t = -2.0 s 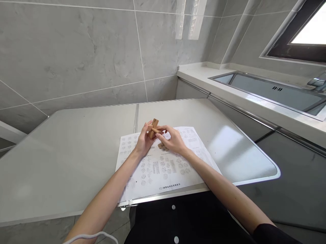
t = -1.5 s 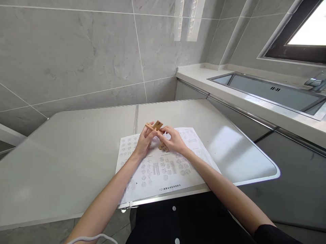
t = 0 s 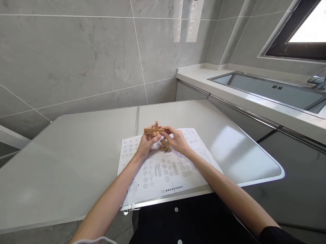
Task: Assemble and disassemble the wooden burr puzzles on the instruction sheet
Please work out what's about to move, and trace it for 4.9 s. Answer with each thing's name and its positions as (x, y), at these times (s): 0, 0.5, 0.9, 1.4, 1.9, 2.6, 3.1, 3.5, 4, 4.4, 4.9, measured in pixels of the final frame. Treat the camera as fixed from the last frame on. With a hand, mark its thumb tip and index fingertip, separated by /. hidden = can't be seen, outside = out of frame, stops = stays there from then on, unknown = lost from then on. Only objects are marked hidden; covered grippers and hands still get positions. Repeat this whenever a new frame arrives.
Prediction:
flat slotted wooden cross puzzle: (154, 131) (155, 129) (156, 129) (156, 129) (158, 131) (159, 132) (148, 126) (153, 127) (156, 128) (157, 129) (158, 130)
flat slotted wooden piece: hidden hidden hidden hidden (159, 127) (164, 129) (168, 129) (172, 130) (173, 129) (171, 131) (171, 131)
left hand: (161, 136)/(160, 126) (159, 134)/(161, 127) (163, 138)/(159, 125) (161, 135)/(161, 130) (162, 135)/(161, 131) (163, 137)/(162, 128) (146, 125)/(150, 128) (152, 127)/(155, 130) (159, 132)/(157, 126) (161, 134)/(160, 128) (161, 136)/(161, 129)
right hand: (162, 133)/(159, 131) (162, 132)/(161, 131) (163, 131)/(162, 131) (163, 130)/(163, 130) (160, 143)/(159, 122) (161, 141)/(161, 123) (164, 135)/(167, 118) (171, 128)/(166, 122) (168, 127)/(167, 128) (164, 129)/(165, 132) (164, 129)/(166, 133)

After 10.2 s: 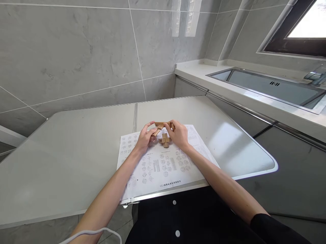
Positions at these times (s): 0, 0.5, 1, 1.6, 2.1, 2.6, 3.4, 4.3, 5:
flat slotted wooden cross puzzle: (161, 125) (162, 125) (163, 124) (167, 123) (167, 124) (172, 126) (179, 130) (177, 132) (175, 131)
flat notched wooden piece: (157, 131) (158, 132) (156, 132) (161, 137) (159, 143) (158, 138) (155, 133) (159, 130) (163, 129)
left hand: (158, 129)/(156, 123) (160, 129)/(157, 123) (158, 129)/(159, 124) (165, 134)/(166, 131) (163, 137)/(166, 136) (162, 139)/(166, 135) (157, 135)/(153, 131) (160, 130)/(158, 132) (163, 129)/(161, 129)

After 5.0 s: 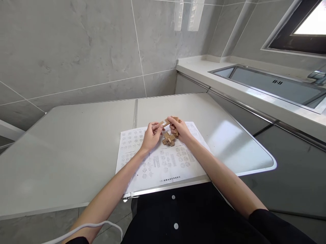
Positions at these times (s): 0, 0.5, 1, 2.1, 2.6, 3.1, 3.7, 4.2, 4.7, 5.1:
flat slotted wooden cross puzzle: (175, 127) (177, 119) (136, 136) (123, 140) stops
chunky light wooden burr puzzle: (169, 139) (162, 143) hidden (163, 141) (169, 142) (177, 151) (176, 152) (178, 151) (177, 152) (176, 149)
left hand: (163, 125)/(161, 125) (177, 149)/(175, 137) (172, 148)/(173, 140) (174, 142)/(170, 131) (173, 145)/(176, 137) (173, 150)/(179, 145) (177, 154)/(182, 140) (184, 162)/(184, 143) (183, 162)/(182, 148) (183, 161)/(181, 143)
right hand: (167, 116)/(172, 122) (172, 109)/(181, 114) (124, 132)/(126, 131) (128, 139)/(129, 130) (183, 153)/(182, 149) (180, 153)/(179, 149) (182, 151)/(180, 154) (185, 150)/(182, 157) (180, 156)/(176, 161) (181, 154)/(178, 150)

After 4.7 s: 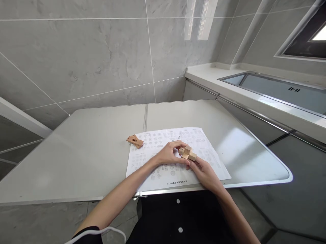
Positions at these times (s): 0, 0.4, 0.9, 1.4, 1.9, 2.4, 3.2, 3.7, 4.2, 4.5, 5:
chunky light wooden burr puzzle: (187, 153) (186, 151) (186, 154) (187, 156) (187, 156) (189, 155) (191, 157) (193, 160) (190, 155) (190, 153) (192, 152)
notched light wooden bar: hidden hidden hidden hidden hidden hidden (188, 156) (186, 152) (174, 138) (174, 142) (172, 141)
left hand: (191, 166)/(191, 152) (191, 164)/(189, 147) (190, 168)/(192, 151) (189, 172)/(194, 154) (188, 172)/(194, 153) (191, 171)/(196, 151) (191, 171)/(199, 150) (189, 166)/(195, 146) (183, 143)/(178, 132) (182, 149)/(179, 137) (183, 141)/(185, 137)
right hand: (188, 160)/(184, 164) (189, 158)/(186, 153) (187, 160)/(186, 167) (187, 162)/(189, 170) (187, 163)/(190, 170) (189, 160)/(192, 170) (192, 159)/(190, 170) (190, 158)/(190, 170) (192, 157)/(185, 163) (192, 156)/(186, 161) (192, 155)/(186, 159)

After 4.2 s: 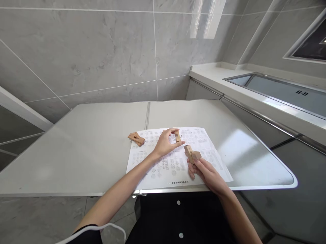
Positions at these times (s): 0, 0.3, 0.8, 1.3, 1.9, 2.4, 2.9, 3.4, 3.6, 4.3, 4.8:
notched light wooden bar: hidden hidden hidden hidden hidden hidden (188, 148) (186, 149) (186, 150) (172, 132) (172, 135)
left hand: (185, 143)/(180, 131) (183, 148)/(181, 136) (186, 140)/(187, 136) (196, 163)/(192, 156) (194, 159)/(192, 153) (193, 160)/(193, 151) (193, 160)/(193, 150) (194, 162)/(193, 149) (195, 163)/(194, 149) (179, 137)/(173, 128) (175, 140)/(173, 131)
right hand: (194, 157)/(187, 163) (194, 156)/(187, 161) (195, 155)/(188, 159) (191, 158)/(188, 164) (191, 158)/(189, 165) (193, 157)/(188, 163) (195, 155)/(189, 158) (193, 158)/(194, 154) (193, 159)/(195, 156) (192, 156)/(196, 157) (192, 155)/(197, 158)

